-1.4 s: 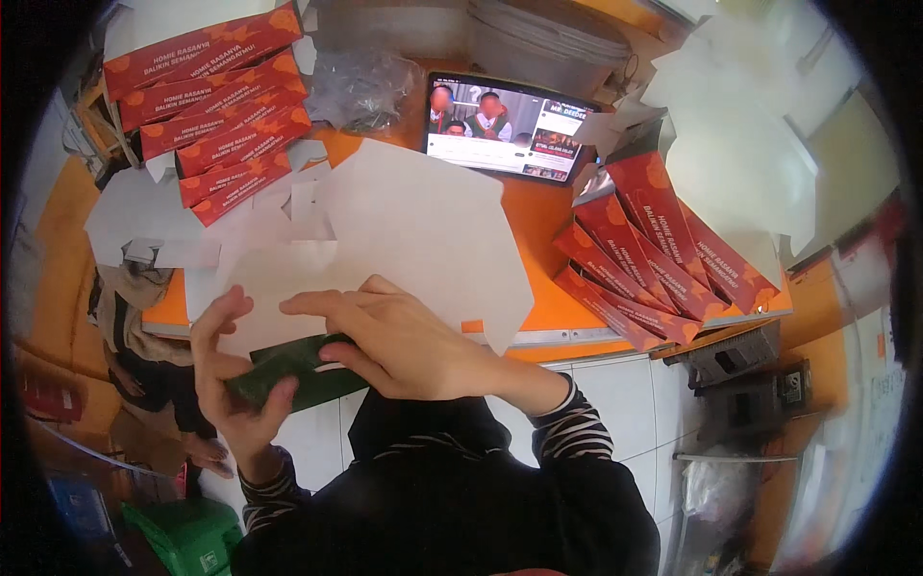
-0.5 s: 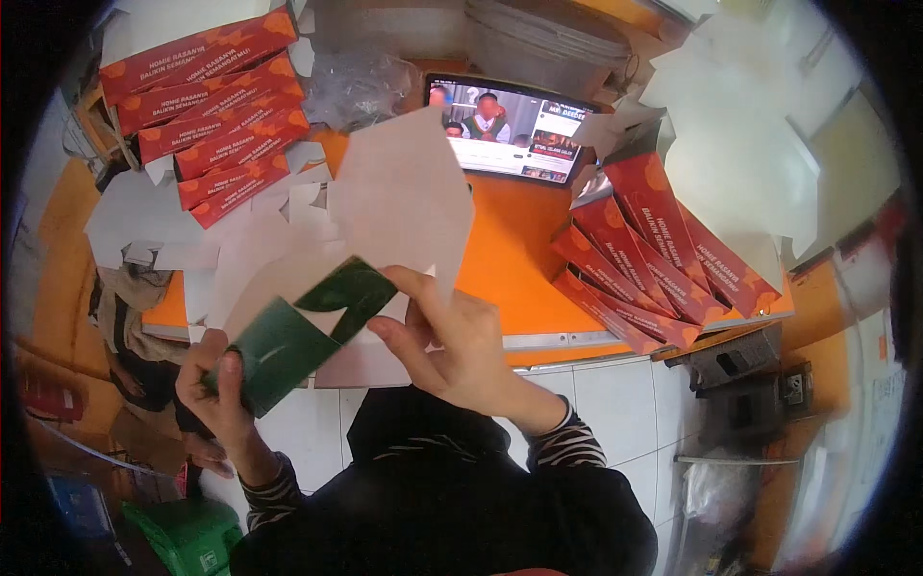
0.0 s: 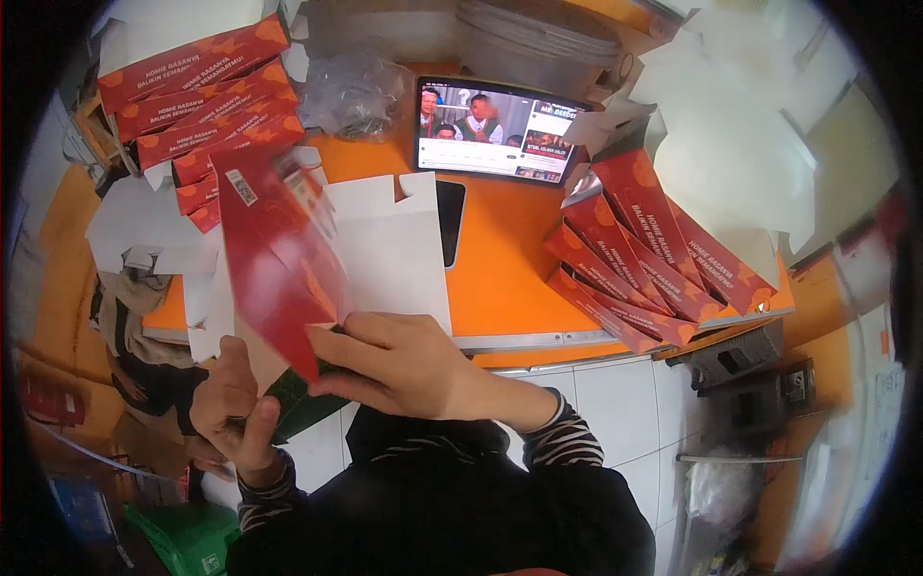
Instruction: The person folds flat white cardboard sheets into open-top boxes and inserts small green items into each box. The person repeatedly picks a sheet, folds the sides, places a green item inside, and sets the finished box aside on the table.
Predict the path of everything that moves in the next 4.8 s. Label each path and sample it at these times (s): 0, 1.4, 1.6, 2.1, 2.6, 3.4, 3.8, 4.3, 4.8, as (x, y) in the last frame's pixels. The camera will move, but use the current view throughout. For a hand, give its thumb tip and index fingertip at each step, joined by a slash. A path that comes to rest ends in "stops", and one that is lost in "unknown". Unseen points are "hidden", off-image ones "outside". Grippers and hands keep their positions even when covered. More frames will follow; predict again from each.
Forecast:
red, green and white cardboard box: (283, 295) (784, 175) (758, 187) (708, 181) stops
red, green and white cardboard box: (372, 256) (372, 256) (372, 256) (372, 256) (372, 256) (331, 282) (327, 282) (298, 275) (293, 287)
left hand: (273, 401)/(253, 413) (730, 185)/(737, 186) (718, 215)/(731, 213) outside/(555, 575) outside (360, 394)/(365, 356) (333, 324)/(331, 317) (268, 323)/(270, 328) (307, 329)/(300, 317)
right hand: (322, 391)/(304, 328) (779, 296)/(804, 278) (749, 282)/(783, 254) (705, 288)/(788, 260) (649, 294)/(748, 265) (480, 368)/(494, 301) (441, 380)/(433, 336) (321, 371)/(319, 351) (339, 344)/(341, 326)

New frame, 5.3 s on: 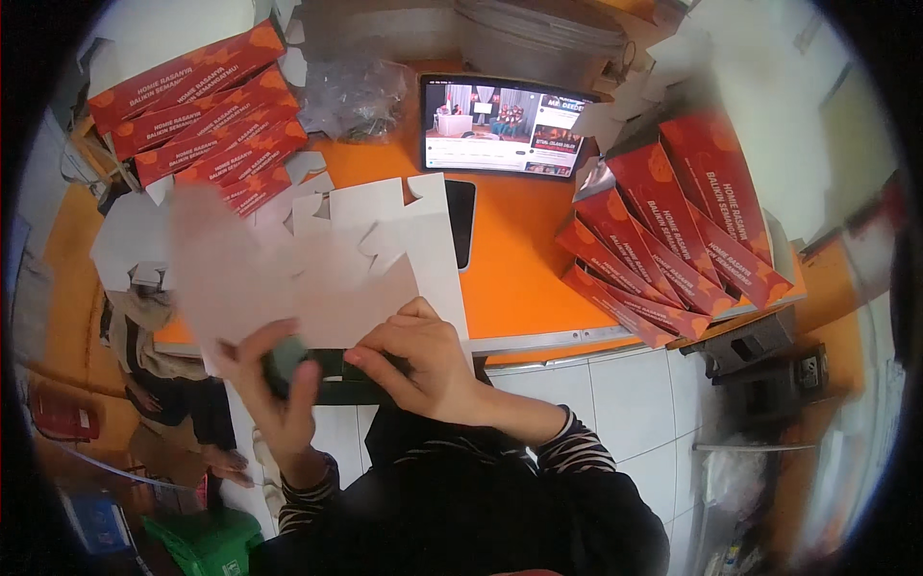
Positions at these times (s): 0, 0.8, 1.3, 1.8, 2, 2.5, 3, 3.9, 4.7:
red, green and white cardboard box: (296, 295) (301, 300) (327, 313) (375, 279) (371, 282) (354, 312) (365, 284) (322, 284) (304, 299)
left hand: (294, 354)/(273, 324) (321, 382)/(266, 359) (308, 408)/(287, 375) (316, 395)/(254, 331) (288, 416)/(262, 398) (241, 458)/(224, 448) (269, 376)/(230, 363) (240, 369)/(239, 388) (321, 386)/(288, 393)
right hand: (354, 358)/(359, 350) (345, 442)/(336, 328) (417, 383)/(384, 323) (364, 376)/(335, 309) (353, 382)/(329, 310) (331, 372)/(330, 361) (329, 355)/(301, 308) (355, 321)/(359, 267) (375, 373)/(338, 300)

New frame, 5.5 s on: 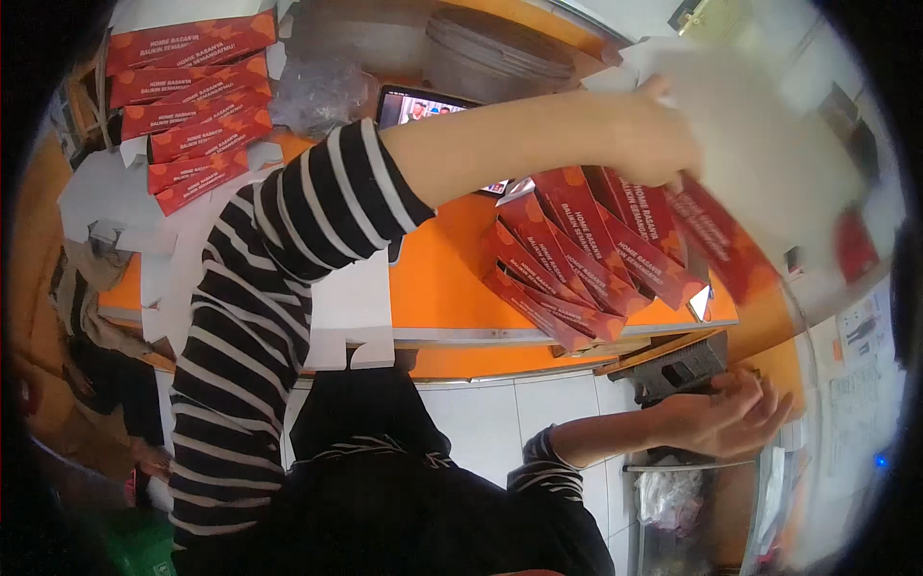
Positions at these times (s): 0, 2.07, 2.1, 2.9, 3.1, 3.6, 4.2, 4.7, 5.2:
red, green and white cardboard box: (750, 187) (707, 225) stops
red, green and white cardboard box: (329, 295) (329, 295) (329, 295) (290, 233) stops
left hand: (675, 189)/(668, 180) (300, 376)/(318, 346) (301, 376)/(319, 347) (302, 377)/(321, 352) (302, 375)/(322, 353) (303, 375)/(322, 356) (302, 374)/(324, 363) (300, 351)/(328, 348) (306, 351)/(329, 346)
right hand: (763, 388)/(792, 395) (401, 384)/(383, 340) (403, 386)/(384, 339) (406, 391)/(388, 349) stops

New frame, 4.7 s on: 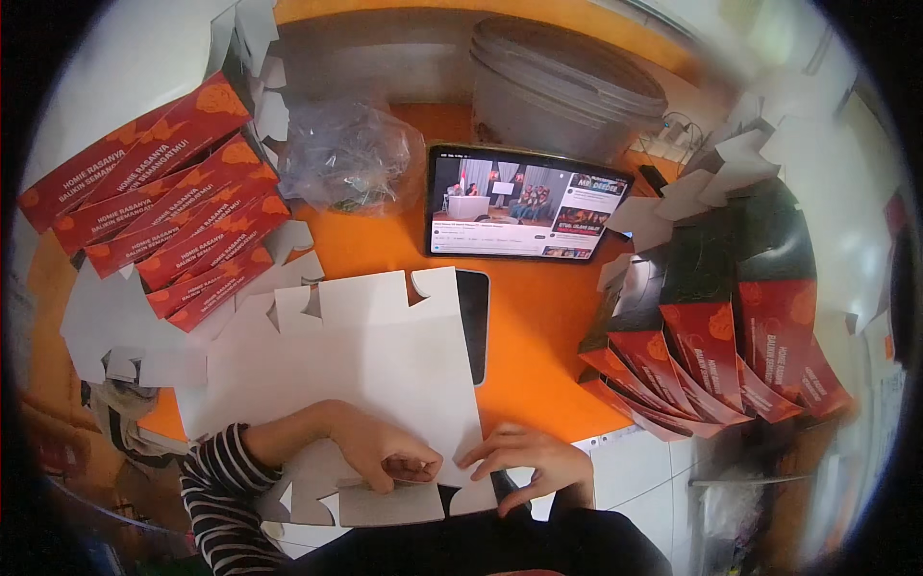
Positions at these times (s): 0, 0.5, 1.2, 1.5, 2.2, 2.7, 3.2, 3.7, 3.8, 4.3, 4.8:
red, green and white cardboard box: (343, 386) (342, 386) (365, 379) (367, 378) (363, 377) (347, 384) (318, 425) (295, 464) (285, 464) (273, 472) (315, 450)
left hand: (382, 492)/(412, 484) (389, 490)/(413, 481) (382, 489)/(408, 471) (380, 486)/(408, 466) (366, 474)/(390, 461) (317, 450)/(314, 448) (275, 481)/(274, 473) (330, 508)/(319, 507) (332, 504)/(322, 500) (253, 547)/(213, 533) (323, 531)/(320, 516)
right hand: (502, 513)/(478, 479) (502, 513)/(478, 480) (715, 409)/(758, 369) (710, 415)/(744, 383) (659, 423)/(665, 404) (518, 476)/(527, 444) (366, 531)/(362, 505) (366, 512)/(350, 503) (367, 510)/(357, 499) (376, 517)/(389, 513) (364, 531)/(370, 525)

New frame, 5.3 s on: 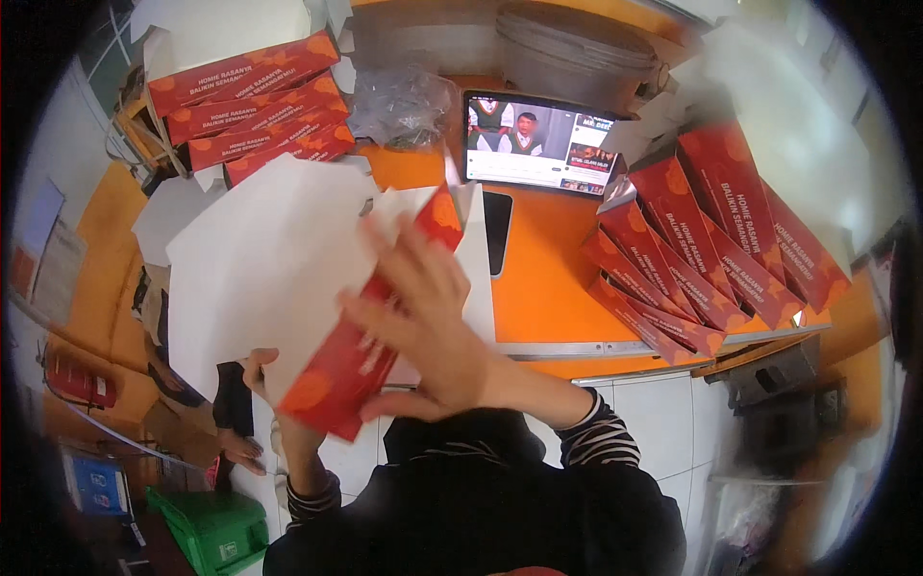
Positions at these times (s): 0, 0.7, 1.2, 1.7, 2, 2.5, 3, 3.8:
red, green and white cardboard box: (310, 295) (374, 270) (405, 271) (409, 273) (394, 269) (361, 275) (334, 274) (546, 56)
left hand: (329, 371)/(282, 351) (304, 326)/(281, 298) (301, 356)/(290, 327) (302, 344)/(283, 341) (325, 347)/(326, 338) (280, 329)/(276, 352) (312, 364)/(303, 387) (419, 120)/(452, 66)
right hand: (354, 414)/(337, 293) (406, 347)/(379, 305) (377, 376)/(353, 307) (354, 349)/(336, 312) (349, 349)/(312, 310) (401, 325)/(408, 272) (363, 374)/(362, 321) (625, 267)/(737, 217)

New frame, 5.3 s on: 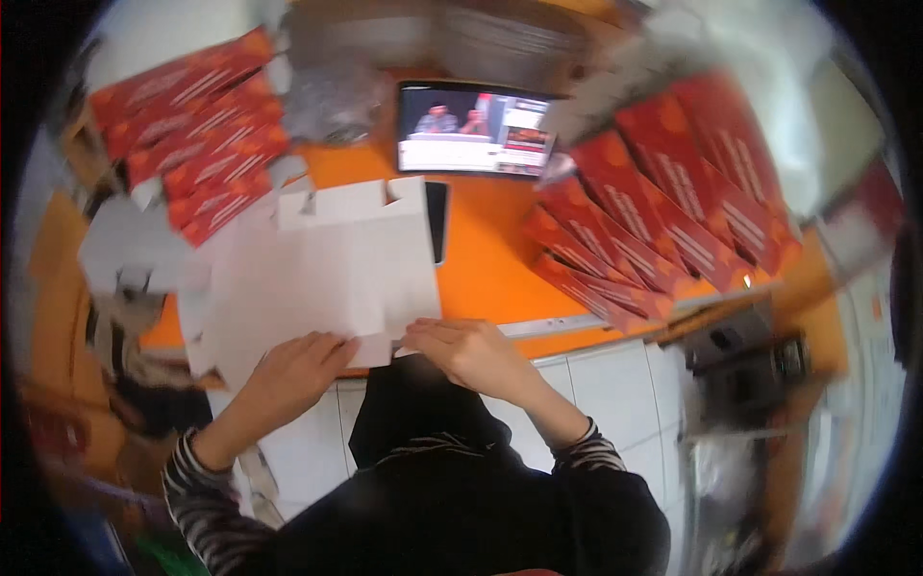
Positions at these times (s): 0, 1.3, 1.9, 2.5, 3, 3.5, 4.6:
red, green and white cardboard box: (320, 276) (410, 233) (324, 280) (301, 283) (288, 299) (299, 310) (306, 290)
left hand: (336, 380)/(348, 345) (396, 286)/(407, 281) (298, 335)/(297, 328) (272, 334)/(275, 328) (262, 360)/(242, 338) (298, 340)/(267, 299) (288, 391)/(275, 371)
right hand: (431, 360)/(413, 343) (411, 316)/(417, 313) (411, 365)/(404, 354) (330, 338)/(332, 314) (351, 336)/(359, 324) (360, 347)/(370, 348) (374, 327)/(434, 143)

